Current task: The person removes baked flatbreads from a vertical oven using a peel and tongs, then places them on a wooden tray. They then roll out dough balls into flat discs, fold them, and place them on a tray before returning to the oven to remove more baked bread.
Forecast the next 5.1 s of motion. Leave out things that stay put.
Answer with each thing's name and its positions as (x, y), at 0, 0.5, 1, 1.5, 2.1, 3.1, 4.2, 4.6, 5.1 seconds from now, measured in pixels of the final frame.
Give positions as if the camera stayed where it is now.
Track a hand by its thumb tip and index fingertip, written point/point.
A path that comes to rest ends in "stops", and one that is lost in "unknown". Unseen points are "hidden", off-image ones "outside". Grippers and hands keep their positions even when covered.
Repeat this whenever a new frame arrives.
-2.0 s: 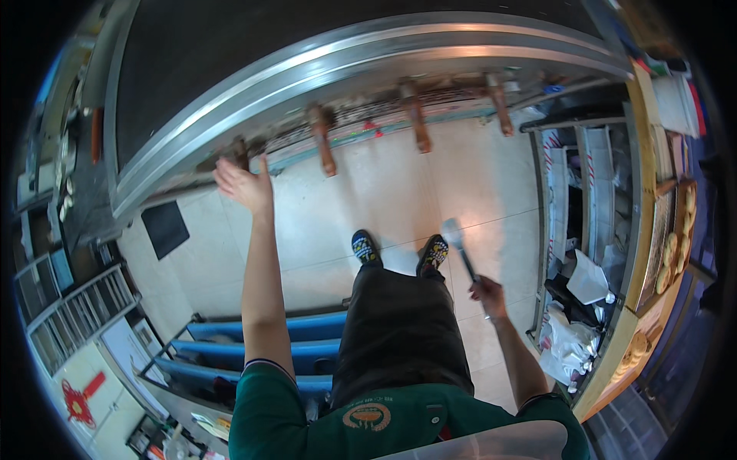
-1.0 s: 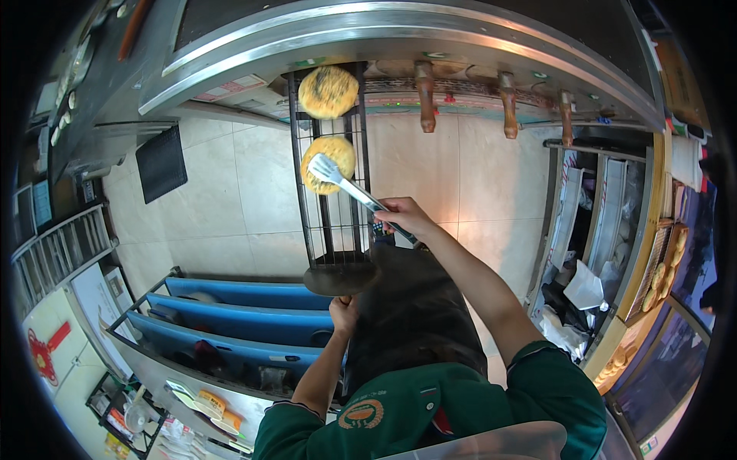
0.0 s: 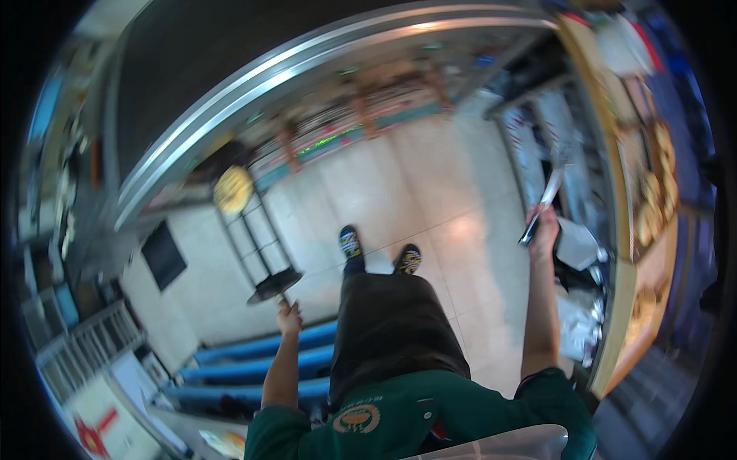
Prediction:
metal tongs: (548, 195) (259, 200) (478, 190) (626, 170) (481, 175) (491, 175) (517, 222) (394, 136) (446, 156)
wire oven rack with wooden handle: (253, 236) (265, 229) (224, 177) stops
wire oven rack with wooden handle: (363, 113) (363, 113) (363, 113) (363, 113) (362, 108) (377, 175) (379, 180) (373, 187) (369, 166)
dark-speckled round flatbread: (233, 190) (229, 183) (467, 145) (638, 148) (649, 152) stops
golden round flatbread: hidden hidden hidden hidden hidden (357, 82) (357, 82) (359, 98) (412, 128)
golden sesame flatbread: hidden hidden hidden hidden hidden (469, 144) (652, 262) stops
golden sesame flatbread: hidden hidden hidden hidden hidden (444, 111) (646, 256) stops
left hand: (296, 301)/(295, 308) (304, 298)/(305, 312) (240, 187)/(239, 193) (324, 135)/(310, 134) (383, 172)/(381, 184) (414, 271)/(413, 279) (414, 275)/(415, 278) (425, 290)/(426, 296) (412, 248)/(413, 253)
right hand: (541, 208)/(536, 206) (273, 214)/(275, 216) (482, 215)/(473, 215) (626, 173)/(615, 168) (501, 202)/(493, 194) (511, 205)/(495, 190) (535, 248)/(529, 236) (407, 152)/(404, 158) (468, 174)/(458, 180)

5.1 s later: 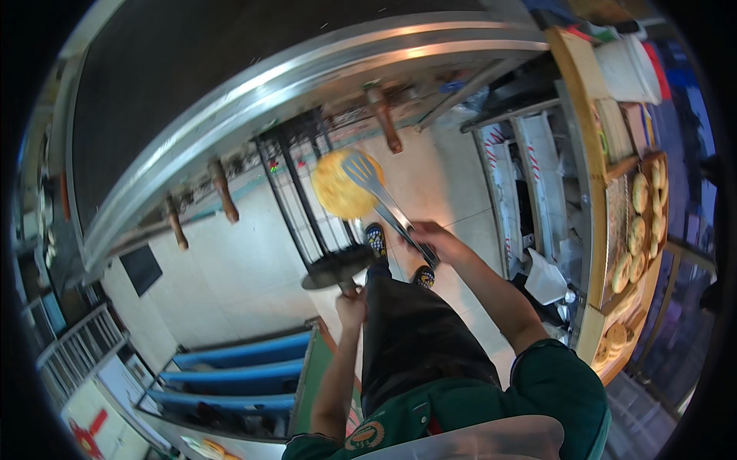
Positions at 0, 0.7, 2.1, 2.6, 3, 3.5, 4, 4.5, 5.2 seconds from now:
metal tongs: (389, 208) (593, 333) (588, 339) (623, 268) (605, 308) (606, 308) (608, 306) (583, 362) (591, 202)
wire oven rack with wooden handle: (313, 207) (265, 128) hidden hidden hidden hidden hidden hidden hidden
golden round flatbread: (347, 183) (628, 307) (610, 319) stops
golden sesame flatbread: (626, 306) (626, 306) (614, 331) (642, 279) stops
golden sesame flatbread: (621, 295) (621, 295) (621, 295) (621, 295) (624, 304) (624, 293) (623, 293) (597, 336) (607, 323)
left hand: (361, 288)/(362, 292) (287, 142)/(272, 146) (481, 230)/(473, 216) (494, 220)/(487, 215) (469, 222)/(461, 215) (520, 223)/(515, 218) (463, 227)/(451, 222) (483, 227)/(475, 223) (495, 218)/(488, 212)
right hand: (411, 232)/(401, 235) (591, 355)/(587, 345) (594, 360)/(592, 355) (637, 288)/(636, 282) (610, 333)/(610, 332) (604, 338)/(608, 337) (615, 324)/(612, 326) (596, 373)/(588, 372) (608, 252)/(615, 249)

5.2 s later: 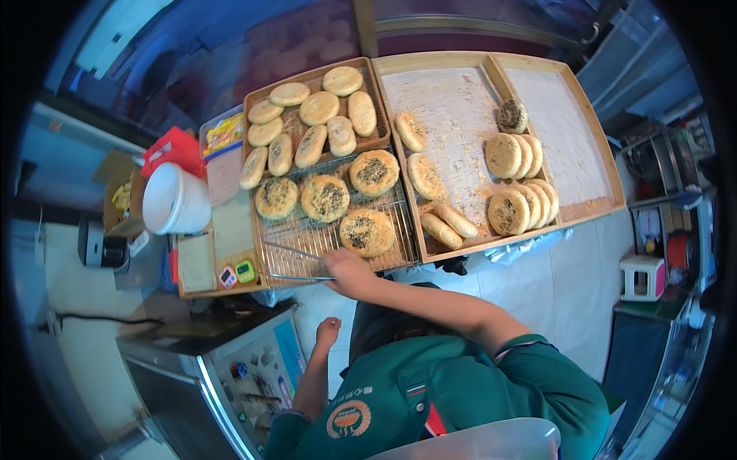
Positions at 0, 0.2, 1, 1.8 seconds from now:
metal tongs: (302, 264) (286, 246) (291, 236) hidden
left hand: (339, 320)/(337, 321) (334, 331)/(333, 332) (392, 299)/(383, 298) (485, 285)/(481, 278)
right hand: (331, 281)/(329, 264) (311, 261)/(305, 240) (477, 372)/(476, 375) (489, 395)/(484, 399)

